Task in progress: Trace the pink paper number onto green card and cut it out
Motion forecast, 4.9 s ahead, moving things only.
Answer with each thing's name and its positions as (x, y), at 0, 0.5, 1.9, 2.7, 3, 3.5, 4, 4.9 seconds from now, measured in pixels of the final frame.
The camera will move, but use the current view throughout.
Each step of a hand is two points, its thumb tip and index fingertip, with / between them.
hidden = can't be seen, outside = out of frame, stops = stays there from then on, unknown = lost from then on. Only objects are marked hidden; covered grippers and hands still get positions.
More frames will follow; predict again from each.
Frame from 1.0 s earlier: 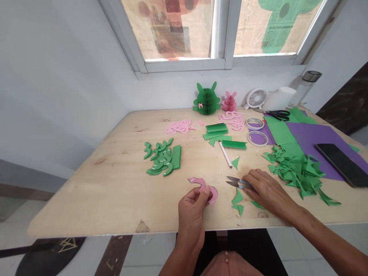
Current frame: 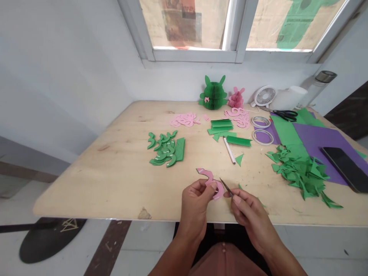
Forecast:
pink paper number on green card: (213, 182) (214, 181) (216, 182) (217, 181) (217, 181) (218, 180) (219, 182) (220, 183)
left hand: (218, 183)/(216, 188) (220, 182)/(219, 187) (224, 185)/(220, 190) (224, 184)/(222, 188) (224, 185)/(221, 189) (224, 184)/(221, 188) (227, 186)/(223, 190) (229, 188)/(222, 194)

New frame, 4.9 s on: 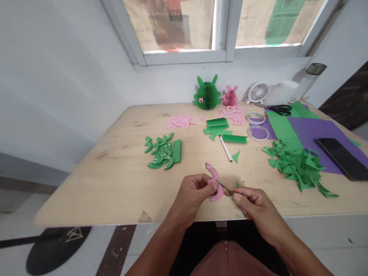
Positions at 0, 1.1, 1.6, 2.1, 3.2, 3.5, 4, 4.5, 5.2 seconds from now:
pink paper number on green card: (215, 181) (216, 181) (206, 174) (210, 175) stops
left hand: (223, 186)/(218, 191) (223, 186)/(219, 192) (213, 175)/(209, 177) (215, 176)/(213, 180) stops
right hand: (232, 194)/(222, 196) (232, 194)/(225, 197) (234, 194)/(226, 190) (230, 195)/(224, 191) (231, 193)/(229, 202) (230, 194)/(231, 205) (231, 194)/(231, 206) (231, 194)/(233, 206) (233, 193)/(228, 199)

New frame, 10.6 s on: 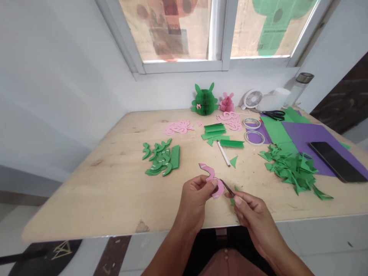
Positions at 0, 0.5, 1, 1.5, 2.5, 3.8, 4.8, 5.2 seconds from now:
pink paper number on green card: (214, 179) (215, 179) (214, 179) (214, 178) (215, 181) (225, 207) (211, 196) (215, 199)
blue-handled thread snips: (232, 192) (232, 192) (232, 192) (233, 192) (236, 187) (228, 199) (235, 191) (233, 191)
left hand: (220, 182)/(216, 186) (220, 181)/(216, 185) (220, 181)/(216, 185) (220, 180)/(216, 185) (221, 183)/(218, 186) (224, 203)/(228, 208) (212, 189)/(212, 196) (218, 193)/(217, 200)
right hand: (234, 196)/(227, 201) (234, 196)/(225, 199) (234, 197)/(226, 199) (234, 196)/(226, 198) (225, 189)/(225, 192) (225, 206)/(227, 214) (230, 199)/(226, 200) (224, 195)/(225, 203)

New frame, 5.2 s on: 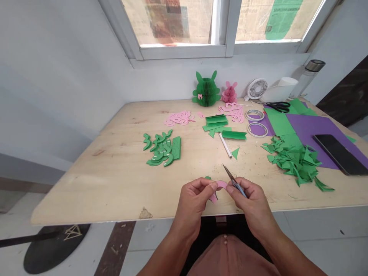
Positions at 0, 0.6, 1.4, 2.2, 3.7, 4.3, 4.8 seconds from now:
pink paper number on green card: (217, 189) (216, 197) (216, 197) (216, 198) (215, 193) stops
blue-handled thread snips: (235, 182) (236, 180) (235, 181) (236, 182) (233, 198) stops
left hand: (220, 183)/(219, 190) (228, 186)/(224, 193) (226, 186)/(223, 195) (226, 187)/(224, 196) (222, 188)/(222, 194) stops
right hand: (226, 185)/(226, 193) (226, 187)/(232, 194) (227, 188)/(231, 196) (227, 188)/(231, 196) (236, 199)/(229, 211) stops

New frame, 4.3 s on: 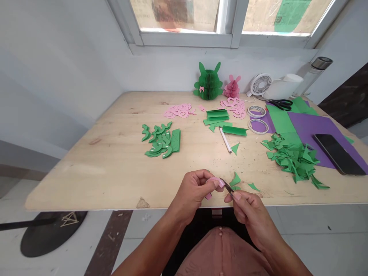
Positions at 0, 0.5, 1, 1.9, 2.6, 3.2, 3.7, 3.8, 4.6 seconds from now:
pink paper number on green card: (214, 184) (215, 183) (215, 184) (218, 187) (220, 188) stops
left hand: (223, 181)/(220, 187) (223, 180)/(221, 186) (223, 181)/(221, 188) (226, 188)/(224, 193) (228, 190)/(226, 194) (229, 189)/(226, 194) stops
right hand: (234, 192)/(225, 204) (235, 192)/(227, 205) (235, 193)/(228, 205) (235, 193)/(230, 206) (237, 193)/(232, 205) (236, 192)/(233, 205) (237, 192)/(232, 204) (237, 191)/(233, 205) (239, 191)/(236, 204)

